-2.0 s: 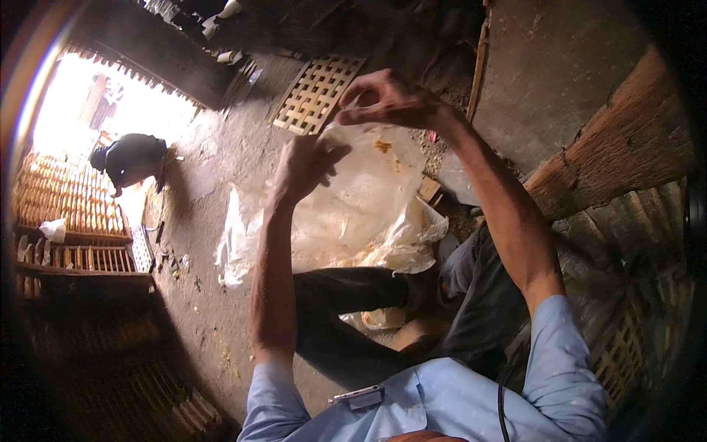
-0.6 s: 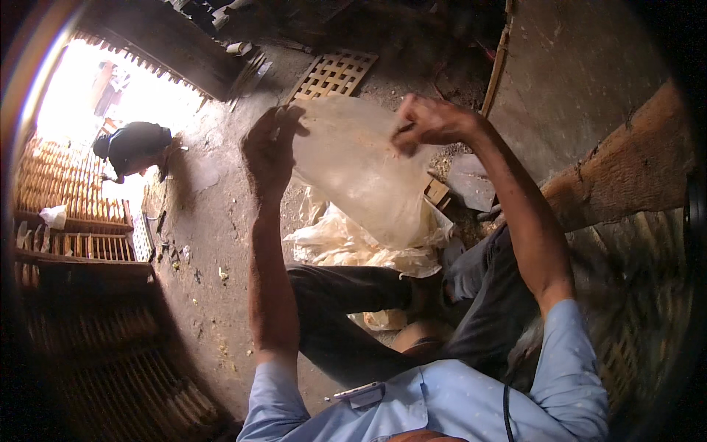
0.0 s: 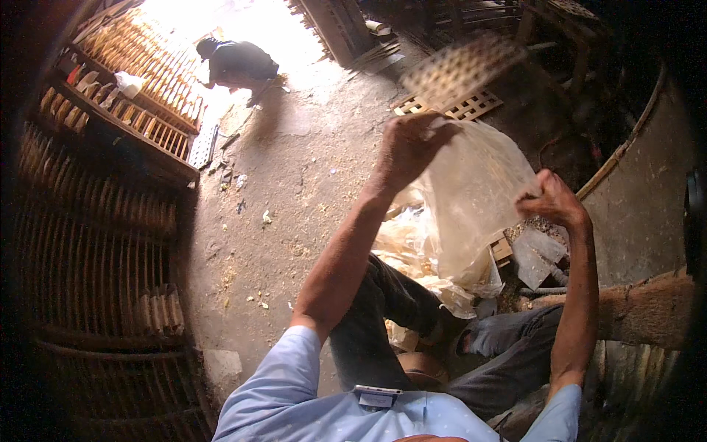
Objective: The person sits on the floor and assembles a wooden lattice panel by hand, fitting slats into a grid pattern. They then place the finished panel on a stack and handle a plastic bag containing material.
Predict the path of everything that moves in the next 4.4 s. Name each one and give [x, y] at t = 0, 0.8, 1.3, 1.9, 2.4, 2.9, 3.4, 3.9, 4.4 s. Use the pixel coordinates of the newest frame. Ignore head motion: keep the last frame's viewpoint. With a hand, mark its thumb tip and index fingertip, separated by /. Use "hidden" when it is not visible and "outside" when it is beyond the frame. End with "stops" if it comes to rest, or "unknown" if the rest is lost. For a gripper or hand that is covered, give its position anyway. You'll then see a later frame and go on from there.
translucent plastic bag: [473, 197] [460, 209] [479, 216] [472, 181] [461, 194] [464, 196] [438, 191] [481, 214] [506, 196]
left hand: [453, 131]/[451, 125] [458, 134]/[457, 151] [459, 146]/[466, 146] [464, 138]/[453, 88] [458, 141]/[457, 137] [428, 122]/[429, 118] [345, 111]/[351, 99] [467, 178]/[460, 176] [472, 139]/[469, 144]
right hand: [520, 207]/[527, 194] [460, 176]/[473, 134] [472, 178]/[476, 167] [501, 151]/[496, 152] [491, 197]/[497, 173] [510, 203]/[509, 191] [522, 228]/[526, 219] [523, 188]/[526, 188] [552, 153]/[539, 137]

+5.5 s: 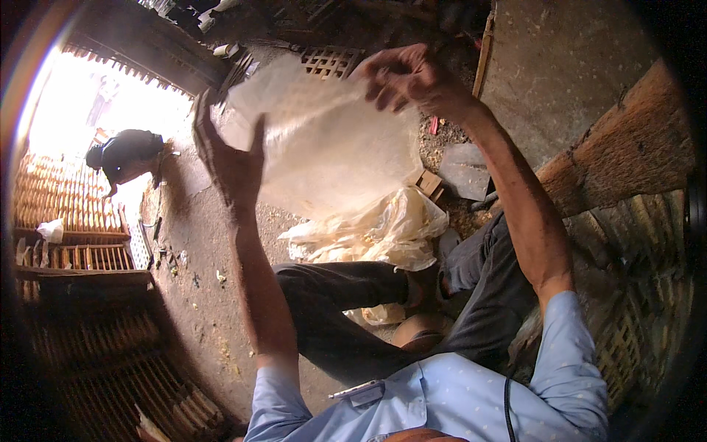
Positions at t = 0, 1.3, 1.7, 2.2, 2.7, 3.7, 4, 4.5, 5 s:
translucent plastic bag: [326, 138] [233, 128] [358, 227] [261, 132] [322, 208] [340, 187] [279, 112] [291, 224] [343, 232]
left hand: [264, 116]/[209, 92] [121, 205]/[118, 198] [276, 248]/[280, 250] [231, 220]/[233, 216] [265, 152]/[270, 145] [286, 214]/[275, 209] [181, 158]/[181, 170] [218, 253]/[217, 259] [261, 244]/[262, 245]
right hand: [373, 74]/[363, 82] outside [417, 176]/[424, 177] [379, 150]/[370, 133] [283, 171]/[271, 121] [336, 106]/[344, 99] outside [320, 135]/[324, 132] [401, 181]/[393, 168]

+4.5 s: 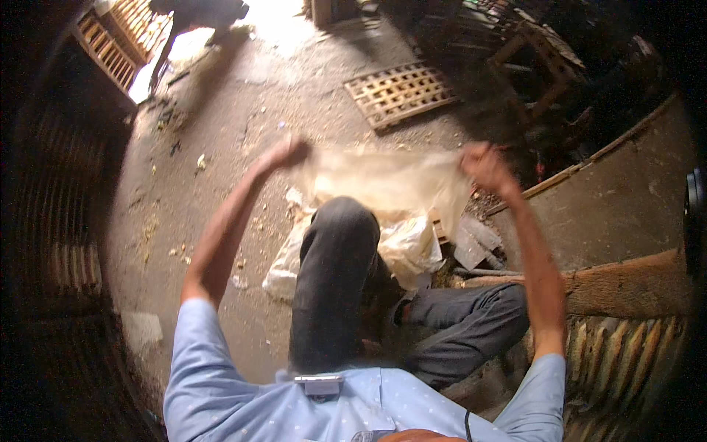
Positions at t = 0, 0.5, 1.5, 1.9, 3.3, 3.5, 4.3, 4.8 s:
translucent plastic bag: [387, 186] [419, 228] [444, 146] [430, 174] [454, 132] [512, 177] outside outside
left hand: [300, 149]/[294, 152] [348, 177]/[346, 178] [410, 112]/[414, 99] [464, 142]/[457, 132] [371, 65]/[378, 69] [425, 70]/[426, 66] [561, 401]/[565, 397] [492, 414]/[499, 408]
right hand: [468, 155]/[468, 156] [482, 230]/[482, 218] [521, 135]/[519, 152] [487, 142]/[499, 119] [575, 182]/[564, 184] [595, 301]/[594, 289] outside outside

